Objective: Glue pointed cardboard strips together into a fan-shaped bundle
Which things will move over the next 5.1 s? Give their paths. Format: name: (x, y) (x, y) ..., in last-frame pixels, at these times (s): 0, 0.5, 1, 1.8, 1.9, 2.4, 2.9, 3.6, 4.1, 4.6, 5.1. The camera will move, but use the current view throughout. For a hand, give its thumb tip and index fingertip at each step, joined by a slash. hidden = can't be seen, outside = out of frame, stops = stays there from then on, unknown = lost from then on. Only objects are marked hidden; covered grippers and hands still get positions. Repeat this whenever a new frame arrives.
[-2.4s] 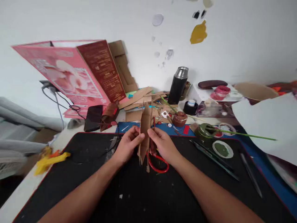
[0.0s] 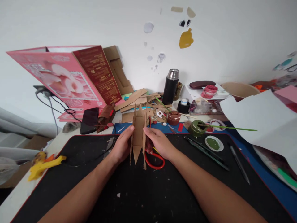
folded brown cardboard piece with pointed ends: (138, 135) (135, 137) (127, 132) (130, 132) (129, 133) (130, 132) (131, 134) (126, 130) (132, 134) stops
right hand: (143, 126)/(145, 139) (141, 127)/(144, 142) (140, 128)/(139, 140) (139, 130)/(140, 141) (139, 130)/(140, 141) (138, 132)/(139, 141) (138, 133)/(139, 142) (136, 134)/(139, 142) (133, 137)/(137, 143) (138, 133)/(141, 145) (136, 136)/(140, 145)

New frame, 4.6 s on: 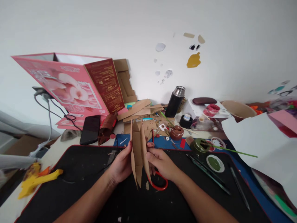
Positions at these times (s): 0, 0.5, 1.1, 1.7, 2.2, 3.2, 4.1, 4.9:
folded brown cardboard piece with pointed ends: (139, 152) (139, 153) (140, 152) (143, 161) (144, 162) (138, 154) (137, 152) (135, 148)
left hand: (133, 142)/(148, 146) (135, 141)/(152, 147) (136, 142)/(154, 148) (139, 146)/(149, 144) (143, 156)/(149, 141) (141, 146)/(152, 140) (138, 144)/(144, 140) (139, 144)/(138, 144)
right hand: (144, 153)/(145, 162) (143, 156)/(144, 162) (140, 158)/(143, 162) (139, 156)/(144, 163) (140, 155)/(143, 160) (139, 158)/(140, 162) (137, 160)/(139, 166) (133, 170)/(138, 168)

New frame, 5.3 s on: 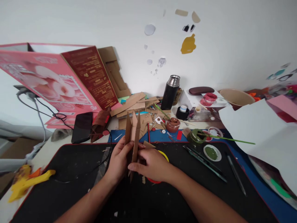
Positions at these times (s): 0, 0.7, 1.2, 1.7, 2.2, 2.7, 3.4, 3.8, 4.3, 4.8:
folded brown cardboard piece with pointed ends: (133, 143) (130, 143) (129, 142) (128, 142) (132, 144) (130, 148) (130, 149) (123, 143) (126, 149) (120, 144)
left hand: (135, 140)/(135, 140) (135, 142)/(135, 140) (134, 141)/(133, 141) (134, 141)/(135, 142) (136, 143)/(134, 140) (126, 134)/(138, 138) (125, 139)/(136, 137) (119, 129)/(129, 133) (131, 139)/(135, 138) (119, 130)/(126, 132)
right hand: (126, 168)/(134, 166) (126, 167)/(135, 165) (128, 166)/(136, 167) (127, 164)/(137, 168) (127, 162)/(133, 165) (131, 154)/(139, 164) (133, 150)/(138, 162) (141, 139)/(139, 151) (144, 137)/(140, 149) (139, 141)/(138, 152)

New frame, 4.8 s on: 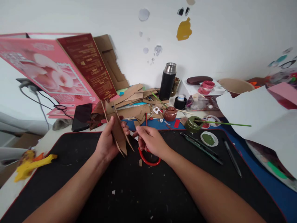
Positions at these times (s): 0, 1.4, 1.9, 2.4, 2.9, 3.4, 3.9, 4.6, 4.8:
folded brown cardboard piece with pointed ends: (116, 129) (103, 123) (104, 122) (103, 123) (102, 123) (102, 123) (103, 123) (127, 140) (130, 145)
left hand: (116, 115)/(122, 117) (97, 113)/(111, 114) (96, 113)/(112, 114) (95, 115)/(111, 113) (95, 114)/(110, 113) (98, 115)/(111, 115) (92, 114)/(110, 112) (129, 127)/(138, 141) (133, 131)/(139, 145)
right hand: (135, 125)/(134, 137) (130, 139)/(132, 145) (132, 139)/(132, 145) (132, 139)/(133, 145) (132, 140)/(132, 145) (133, 140)/(135, 147) (132, 137)/(133, 146) (143, 118)/(143, 131) (148, 114)/(147, 126)

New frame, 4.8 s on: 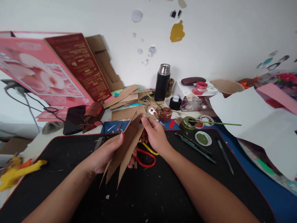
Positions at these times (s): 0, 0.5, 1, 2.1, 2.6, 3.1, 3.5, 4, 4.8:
folded brown cardboard piece with pointed ends: (124, 147) (126, 150) (123, 148) (123, 148) (125, 146) (127, 148) (128, 146) (133, 147) (132, 145)
left hand: (126, 134)/(133, 147) (133, 139)/(140, 138) (130, 134)/(136, 140) (128, 127)/(140, 140) (131, 129)/(138, 133) (135, 131)/(139, 144) (132, 129)/(138, 134) (140, 135)/(144, 142) (139, 135)/(142, 141)
right hand: (142, 116)/(142, 127) (145, 113)/(142, 126) (155, 108)/(150, 119) (138, 121)/(143, 132) (140, 119)/(142, 132) (135, 124)/(140, 134) (136, 124)/(138, 133) (132, 128)/(136, 132) (130, 130)/(134, 132)

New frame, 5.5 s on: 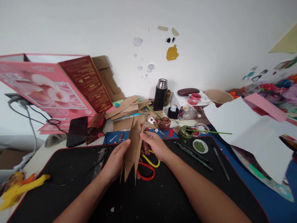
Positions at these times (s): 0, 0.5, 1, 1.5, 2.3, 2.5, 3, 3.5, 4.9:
folded brown cardboard piece with pointed ends: (133, 149) (133, 148) (120, 134) (119, 136) (119, 139) (120, 140) (122, 144) (124, 147) (126, 153)
left hand: (133, 139)/(137, 141) (135, 142)/(138, 140) (115, 132)/(126, 130) (122, 138)/(123, 137) (125, 139)/(123, 139) (125, 138)/(123, 139) (122, 139)/(126, 140) (127, 140)/(129, 140) (127, 141)/(134, 143)
right hand: (140, 133)/(141, 141) (138, 134)/(140, 141) (131, 145)/(138, 153) (130, 147)/(135, 155) (131, 147)/(135, 155) (129, 148)/(134, 156) (128, 148)/(134, 158) (128, 149)/(132, 159) (125, 151)/(125, 160)

